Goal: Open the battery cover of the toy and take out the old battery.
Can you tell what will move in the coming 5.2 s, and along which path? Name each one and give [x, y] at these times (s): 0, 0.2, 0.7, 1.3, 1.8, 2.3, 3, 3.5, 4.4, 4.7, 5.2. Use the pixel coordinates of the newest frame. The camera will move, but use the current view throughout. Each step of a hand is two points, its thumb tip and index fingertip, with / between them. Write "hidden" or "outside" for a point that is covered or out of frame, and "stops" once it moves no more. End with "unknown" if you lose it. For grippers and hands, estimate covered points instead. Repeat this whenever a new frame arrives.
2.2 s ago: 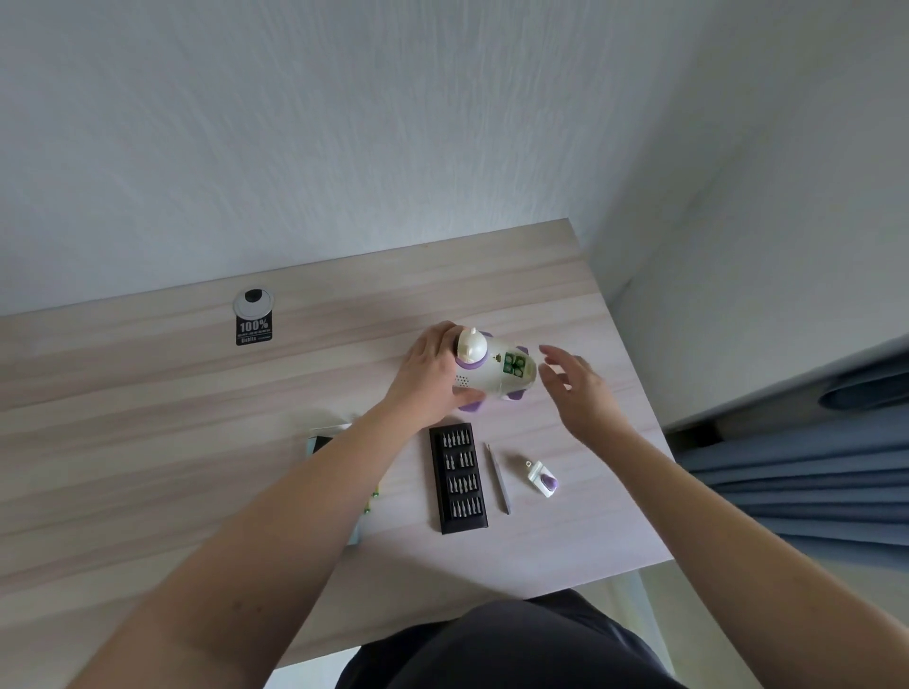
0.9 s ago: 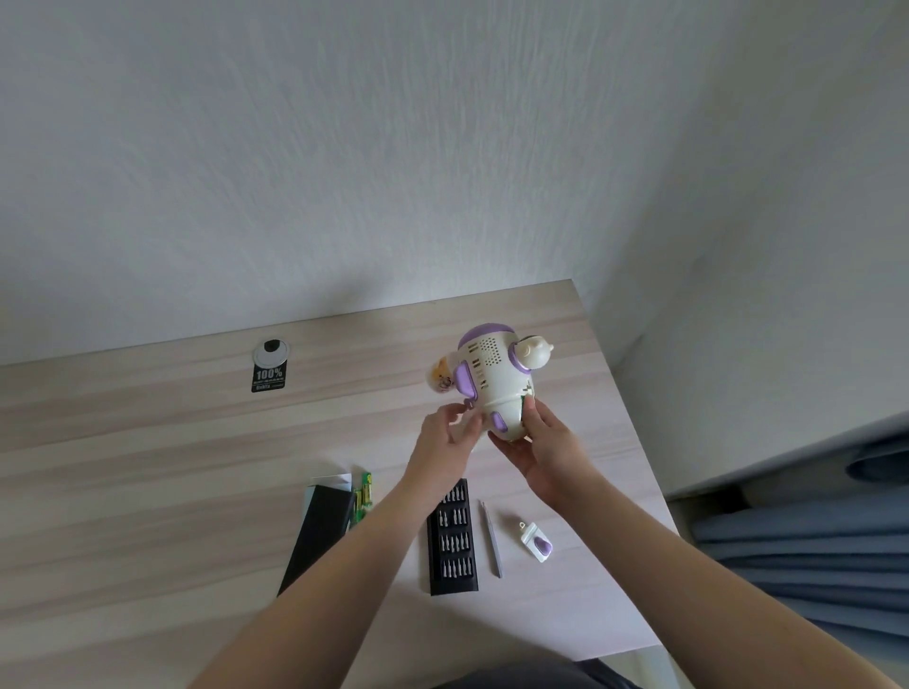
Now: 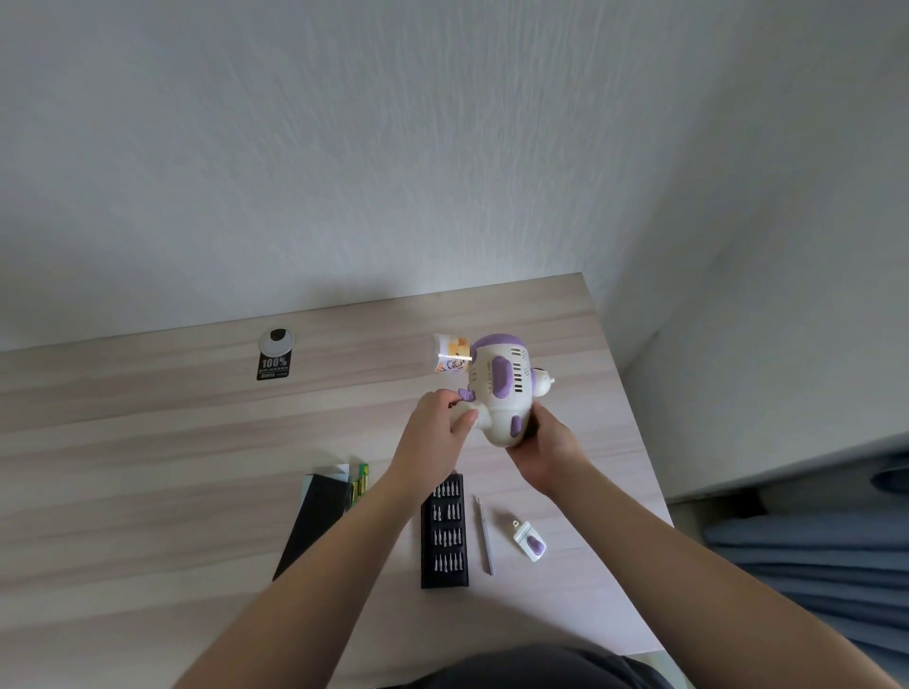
white and purple toy bubble gun: [500, 386] [502, 385] [477, 371] [475, 370] [469, 361] [479, 369] [506, 387] [505, 380] [486, 379] [493, 381] [480, 374]
bunch of green batteries: hidden [531, 423] [521, 405] [535, 414] [535, 436] [533, 440] [540, 463] [543, 456] [559, 425] [566, 435] [543, 451]
left hand: [470, 409]/[462, 394] [469, 405]/[463, 391] [444, 394]/[444, 403] [437, 410]/[452, 416] [439, 410]/[450, 405] [445, 412]/[449, 404] [450, 413]/[445, 397] [451, 409]/[444, 396] [442, 414]/[443, 411] [449, 416]/[453, 416] [444, 412]/[450, 416]
right hand: [521, 406]/[503, 397] [521, 408]/[506, 401] [535, 394]/[521, 388] [525, 390]/[521, 391] [517, 384]/[504, 375] [519, 401]/[506, 394] [505, 424]/[503, 426] [521, 407]/[511, 419] [560, 392]/[546, 395] [560, 395]/[551, 409] [525, 400]/[510, 410]

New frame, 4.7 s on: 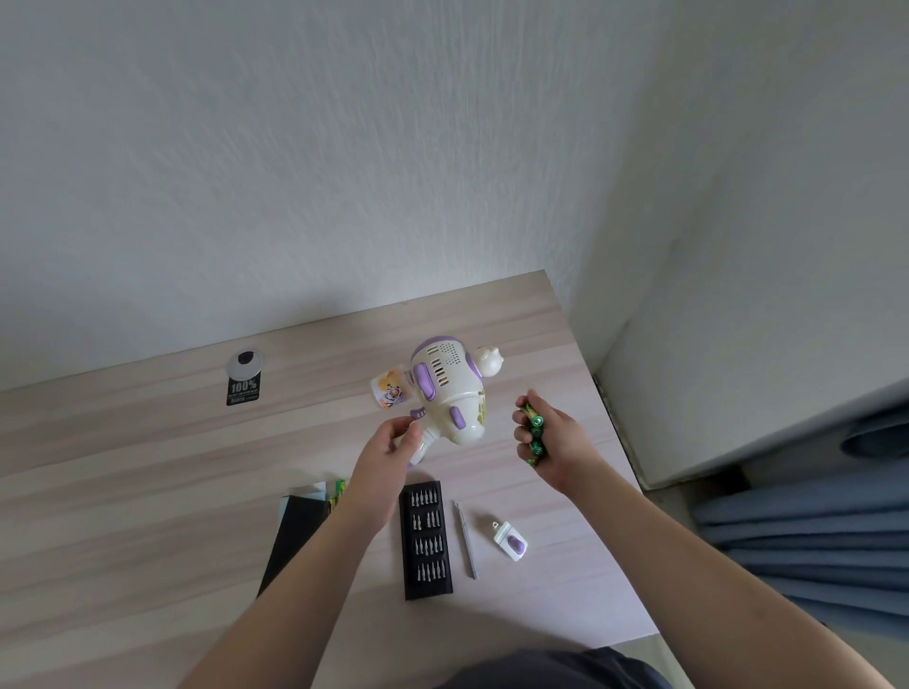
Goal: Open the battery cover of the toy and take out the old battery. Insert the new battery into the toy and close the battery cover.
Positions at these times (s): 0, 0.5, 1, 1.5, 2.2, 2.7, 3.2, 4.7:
bunch of green batteries: [534, 432] [512, 450] [502, 452] [491, 458] [494, 468] [472, 506] [415, 522] [362, 529]
flat black case sleeve: [294, 536] [294, 536] [294, 536] [294, 536] [294, 536] [298, 542] [314, 526] [247, 551]
light blue cardboard box: [305, 494] [305, 494] [305, 494] [305, 494] [305, 494] [305, 494] [305, 494] [303, 528]
left hand: [416, 424]/[422, 423] [412, 421]/[419, 424] [425, 417]/[427, 408] [424, 420]/[425, 409] [398, 420]/[401, 414] [336, 515]/[323, 495] [315, 558]/[283, 532] [320, 556]/[275, 514]
right hand: [525, 393]/[517, 407] [492, 401]/[478, 412] [476, 414]/[474, 433] [476, 425]/[468, 428] [481, 436]/[469, 437] [449, 473]/[440, 481] [399, 490]/[391, 495] [358, 502]/[343, 502]

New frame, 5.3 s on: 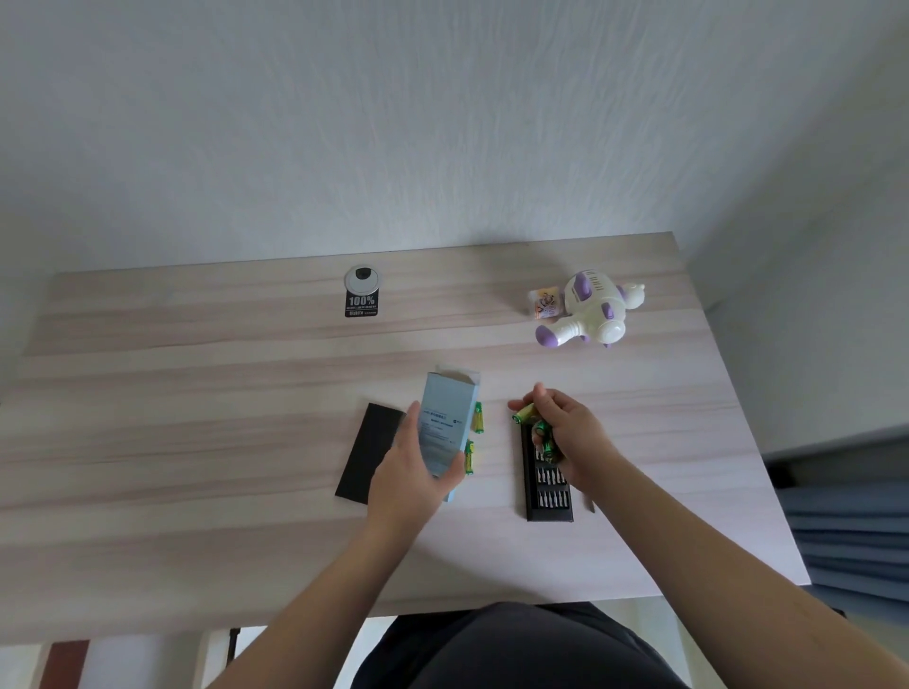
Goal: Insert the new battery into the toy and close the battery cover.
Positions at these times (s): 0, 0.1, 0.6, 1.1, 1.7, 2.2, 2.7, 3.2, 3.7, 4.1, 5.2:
bunch of green batteries: [538, 430] [545, 422] [592, 406] [634, 393] [635, 413] [639, 414] [610, 376] [601, 382] [637, 433] [630, 431] [609, 397]
light blue cardboard box: [446, 425] [460, 420] [523, 417] [562, 423] [564, 418] [548, 411] [545, 412] [556, 425] [554, 435] [552, 444] [547, 441]
left hand: [462, 454]/[416, 402] [468, 457]/[427, 398] [522, 463]/[492, 390] [558, 470]/[526, 391] [561, 463]/[527, 387] [546, 454]/[513, 383] [544, 453]/[508, 387] [558, 468]/[521, 396] [557, 480]/[520, 406] [553, 486]/[520, 415] [546, 484]/[516, 413]
right hand: [534, 384]/[522, 404] [546, 378]/[534, 398] [584, 372]/[576, 384] [608, 379]/[623, 378] [623, 361]/[618, 387] [647, 349]/[621, 395] [621, 370]/[603, 371] [598, 386]/[603, 377] [647, 362]/[619, 377] [637, 391]/[607, 392] [600, 386]/[595, 377]

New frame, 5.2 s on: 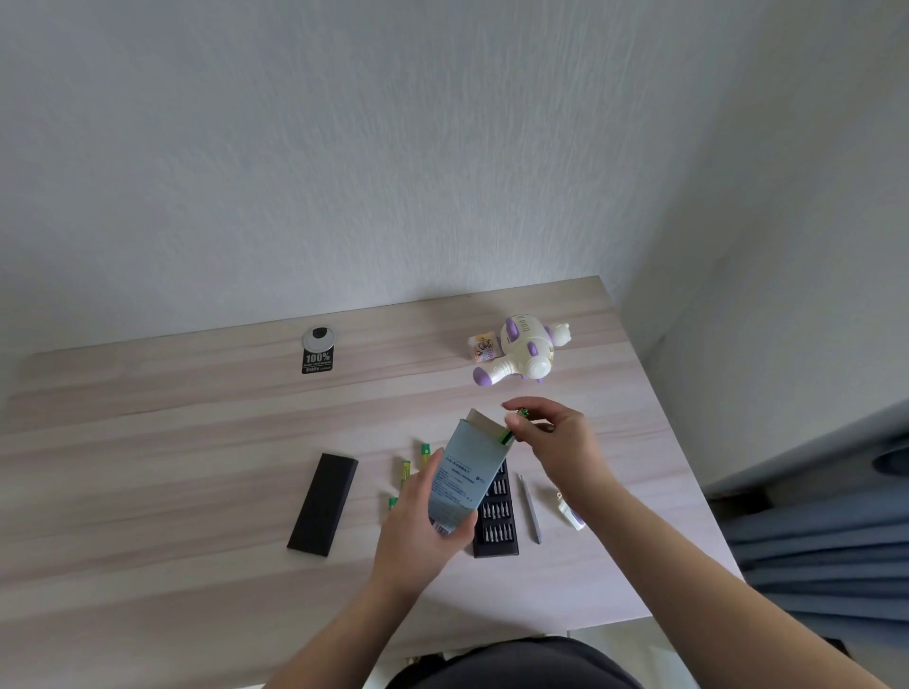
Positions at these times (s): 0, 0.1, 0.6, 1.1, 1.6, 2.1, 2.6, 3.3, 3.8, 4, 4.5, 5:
light blue cardboard box: [467, 472] [469, 473] [474, 469] [466, 464] [471, 467] [473, 467] [466, 462] [470, 467] [465, 472] [457, 471] [433, 457] [346, 464]
left hand: [472, 514]/[441, 448] [474, 515]/[443, 449] [482, 514]/[449, 443] [475, 509]/[438, 444] [480, 508]/[446, 443] [481, 509]/[448, 443] [477, 503]/[443, 441] [484, 507]/[449, 442] [472, 512]/[442, 447] [465, 509]/[434, 443] [442, 498]/[404, 432] [348, 507]/[311, 460]
right hand: [508, 415]/[504, 407] [505, 419]/[503, 410] [499, 424]/[499, 413] [544, 417]/[532, 397] [507, 415]/[506, 405] [505, 423]/[508, 410] [517, 415]/[507, 403] [503, 420]/[493, 416] [497, 437]/[488, 434] [488, 437]/[476, 435] [460, 425]/[453, 412] [388, 430]/[378, 422]

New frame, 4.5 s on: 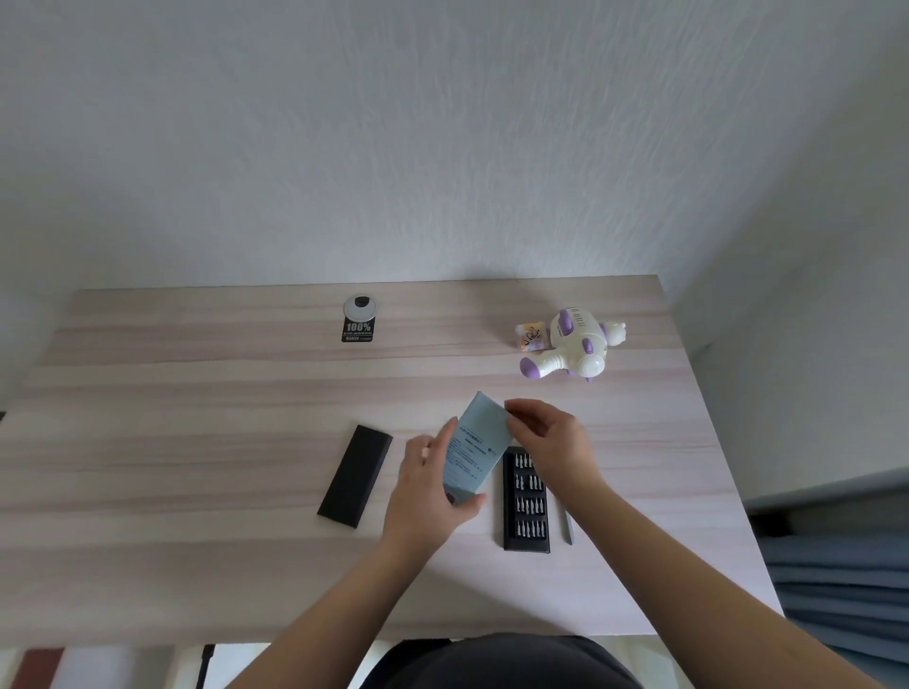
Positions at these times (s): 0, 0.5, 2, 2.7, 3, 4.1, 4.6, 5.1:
white and purple toy bubble gun: [577, 341] [577, 341] [577, 341] [577, 341] [577, 341] [577, 341] [582, 336] [587, 322]
light blue cardboard box: [476, 446] [384, 442] [339, 460] stops
green and yellow AA battery: [460, 440] [460, 440] [460, 440] [460, 442] [463, 435] [644, 384] [624, 367] [627, 355]
left hand: [482, 489]/[449, 417] [384, 485]/[350, 433] [354, 479]/[331, 456] [439, 446]/[432, 445] [441, 444]/[432, 450] [551, 381]/[556, 372] [596, 341]/[572, 336] [595, 346]/[574, 346]
right hand: [510, 418]/[503, 404] [433, 414]/[423, 404] [473, 460]/[466, 450] [465, 433]/[473, 434] [465, 435]/[473, 440] [629, 379]/[617, 380] [606, 352]/[597, 357] [612, 335]/[603, 332]

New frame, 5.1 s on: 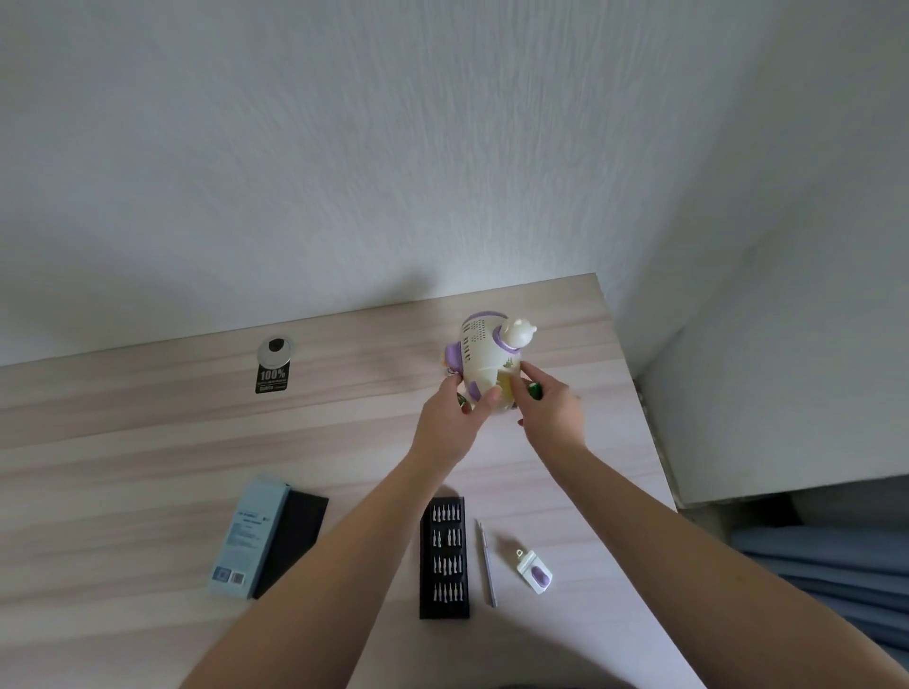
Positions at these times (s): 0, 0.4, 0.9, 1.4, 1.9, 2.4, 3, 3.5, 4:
white and purple toy bubble gun: [489, 357] [458, 389] [445, 392] [439, 393] stops
green and yellow AA battery: [534, 391] [498, 422] [479, 436] [481, 439] [481, 429] [467, 436] [457, 433] [456, 423] [449, 413]
green and yellow AA battery: hidden hidden hidden [403, 430] [398, 434] [379, 445] [386, 454] [398, 416] [422, 410]
left hand: [494, 387]/[476, 385] [457, 418]/[453, 430] [444, 427]/[431, 430] [440, 428]/[410, 413] [437, 432]/[403, 414] [391, 446]/[398, 442] [396, 448]/[401, 434] [409, 426]/[406, 410] [424, 419]/[426, 395]
right hand: [513, 370]/[509, 365] [478, 404]/[483, 386] [459, 416]/[467, 398] [459, 424]/[469, 407] [474, 435]/[467, 421] [449, 441]/[449, 424] [445, 438]/[439, 421] [451, 432]/[452, 418] [455, 421]/[448, 406]

